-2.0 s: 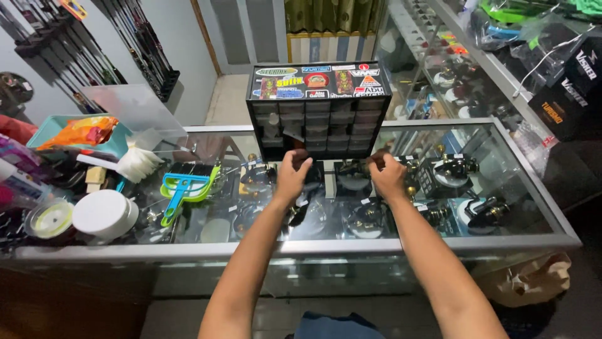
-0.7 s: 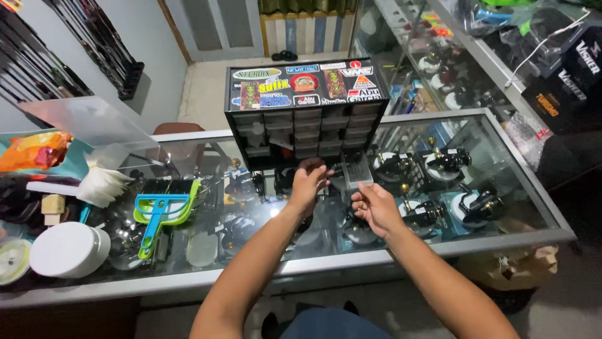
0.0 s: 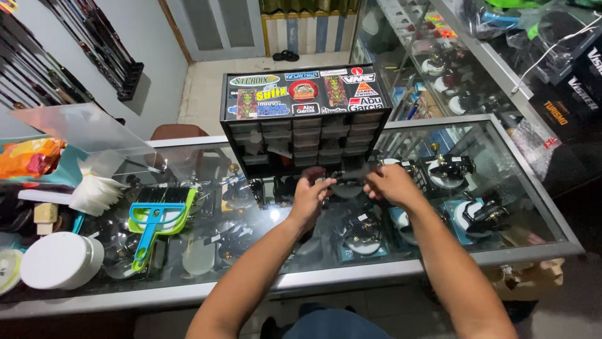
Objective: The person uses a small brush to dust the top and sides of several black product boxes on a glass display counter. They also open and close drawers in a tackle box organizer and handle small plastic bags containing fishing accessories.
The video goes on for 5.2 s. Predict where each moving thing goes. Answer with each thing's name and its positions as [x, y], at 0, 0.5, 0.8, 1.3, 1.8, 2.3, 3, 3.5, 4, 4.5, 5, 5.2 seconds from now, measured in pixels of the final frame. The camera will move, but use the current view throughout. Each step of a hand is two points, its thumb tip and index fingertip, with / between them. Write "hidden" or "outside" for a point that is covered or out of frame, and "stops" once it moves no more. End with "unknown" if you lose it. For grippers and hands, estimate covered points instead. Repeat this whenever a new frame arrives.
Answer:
left hand: [330, 180]/[323, 169] [332, 186]/[323, 174] [331, 190]/[323, 184] [333, 190]/[321, 185] [334, 188]/[318, 182] [310, 171]/[305, 176] [322, 187]/[311, 189] [316, 173]/[310, 172] [311, 164]/[303, 157] [311, 165]/[304, 156] [314, 170]/[307, 163] [322, 179]/[307, 173]
right hand: [367, 176]/[366, 182] [359, 174]/[358, 172] [347, 180]/[355, 175] [343, 188]/[344, 180] [344, 186]/[347, 180] [338, 163]/[350, 170] [344, 160]/[353, 162] [343, 170]/[346, 159] [345, 164]/[341, 164] [345, 173]/[340, 175] [344, 165]/[342, 171] [343, 163]/[339, 161]

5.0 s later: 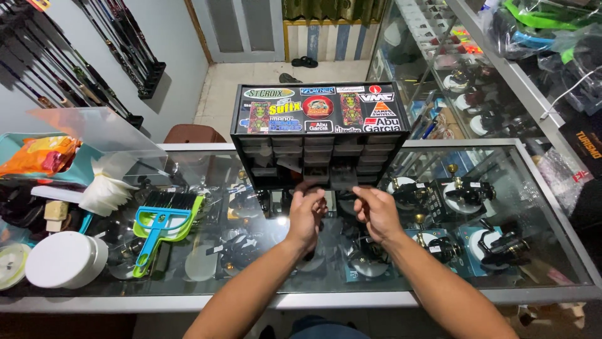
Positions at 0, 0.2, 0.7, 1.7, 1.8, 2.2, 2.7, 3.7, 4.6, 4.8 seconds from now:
clear drawer with metal parts: [316, 176] [318, 180] [319, 190] [321, 194] [321, 194] [321, 187] [317, 176] stops
clear drawer with tan pieces: [317, 165] [317, 165] [317, 165] [317, 165] [317, 165] [317, 165] [317, 165] [315, 169] [320, 178] [322, 176]
left hand: [323, 193]/[316, 184] [331, 203]/[316, 194] [339, 216]/[319, 207] [339, 218]/[324, 215] [339, 218]/[325, 216] [335, 209]/[323, 203] [315, 184]/[314, 177] [320, 198]/[314, 178] [338, 214]/[318, 200] [341, 213]/[321, 198]
right hand: [355, 188]/[353, 195] [354, 186]/[351, 184] [356, 187]/[353, 179] [377, 180]/[377, 168] [377, 180]/[377, 168] [377, 182]/[377, 166] [381, 184]/[375, 188] [378, 177]/[377, 171] [374, 180]/[377, 167] [378, 175]/[379, 162]

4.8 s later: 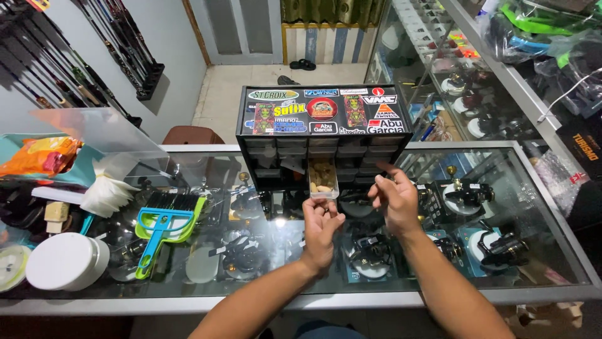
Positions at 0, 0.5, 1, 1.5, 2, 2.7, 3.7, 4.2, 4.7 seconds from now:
clear drawer with a small block: [379, 154] [379, 154] [383, 168] [380, 157] stops
clear drawer with blue spool: [323, 153] [323, 153] [323, 153] [323, 153] [325, 169] [326, 175] [325, 173] stops
left hand: [341, 215]/[321, 200] [331, 194]/[320, 173] [320, 189]/[313, 171] [312, 191]/[313, 158] [326, 213]/[320, 187] [332, 223]/[326, 201] [327, 217]/[323, 198] [318, 207]/[317, 190] [320, 206]/[319, 188]
right hand: [379, 177]/[380, 165] [385, 167]/[381, 164] [387, 180]/[379, 183] [383, 172]/[381, 166] [376, 174]/[376, 161] [365, 185]/[361, 164] [366, 187]/[356, 176] [368, 191]/[357, 186] [369, 190]/[359, 180]

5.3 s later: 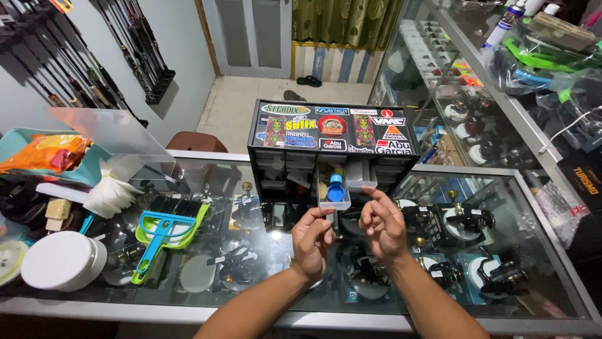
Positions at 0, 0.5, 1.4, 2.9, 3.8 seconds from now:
clear drawer with blue spool: [333, 187] [335, 189] [329, 174] stops
clear drawer with plastic bags: [301, 170] [301, 170] [301, 170] [298, 181] [301, 185]
left hand: [327, 221]/[333, 212] [328, 220]/[335, 217] [302, 192]/[302, 174] [308, 211]/[298, 198] [318, 219]/[306, 209]
right hand: [373, 204]/[363, 190] [379, 197]/[372, 174] [405, 202]/[398, 175] [395, 203]/[398, 165] [391, 204]/[390, 170]

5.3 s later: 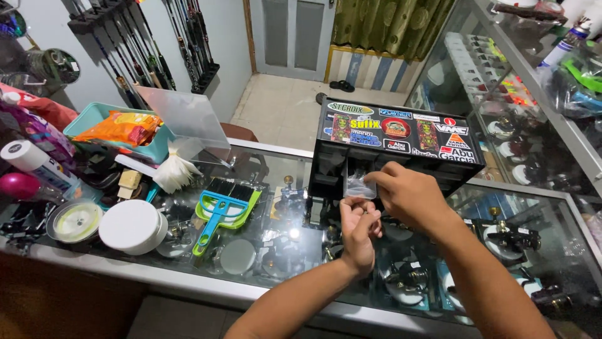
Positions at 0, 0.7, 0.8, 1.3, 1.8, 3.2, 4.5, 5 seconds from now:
small thin metal tackle piece: hidden hidden hidden [388, 190] [390, 201] [402, 204] hidden hidden
clear drawer with plastic bags: [360, 182] [360, 181] [360, 181] [361, 179] [359, 178] [359, 178] [359, 176] [352, 167]
left hand: [377, 211]/[362, 200] [377, 211]/[361, 199] [378, 211]/[363, 200] [376, 209]/[362, 197] [374, 203]/[373, 193] [391, 209]/[396, 211] [352, 191]/[361, 192] [347, 182]/[348, 172]
right hand: [380, 185]/[367, 180] [373, 176]/[374, 172] [375, 174]/[376, 171] [401, 200]/[400, 188] [405, 207]/[406, 194] [409, 198]/[414, 181] [380, 184]/[372, 175] [381, 197]/[379, 191]

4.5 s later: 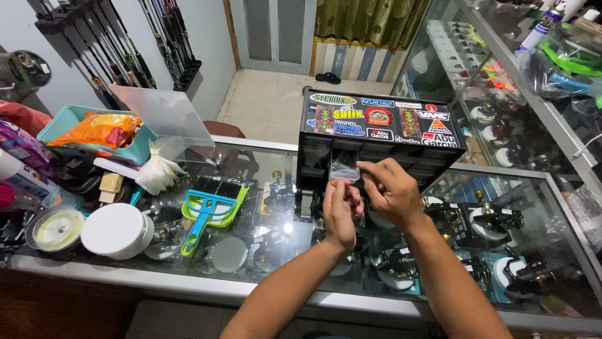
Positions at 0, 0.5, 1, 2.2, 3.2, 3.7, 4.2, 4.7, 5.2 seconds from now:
blue hand brush: [206, 208] [206, 208] [206, 208] [205, 205] [341, 228] [476, 229] [513, 234] [488, 227] [597, 236]
green dustpan: [213, 206] [213, 206] [213, 206] [214, 209] [347, 237] [481, 241] [522, 252] [504, 238] [548, 248]
left hand: [340, 182]/[349, 183] [334, 173]/[335, 164] [330, 183]/[326, 176] [208, 215]/[196, 203] [333, 250]/[333, 229] [468, 253]/[468, 228] [509, 257]/[505, 230] [498, 255]/[492, 220] [592, 228]/[553, 186]
right hand: [366, 173]/[358, 165] [368, 186]/[366, 181] [357, 191]/[353, 185] [268, 211]/[264, 192] [398, 241]/[401, 220] [500, 258]/[510, 237] [524, 259]/[527, 239] [497, 237]/[490, 220] outside

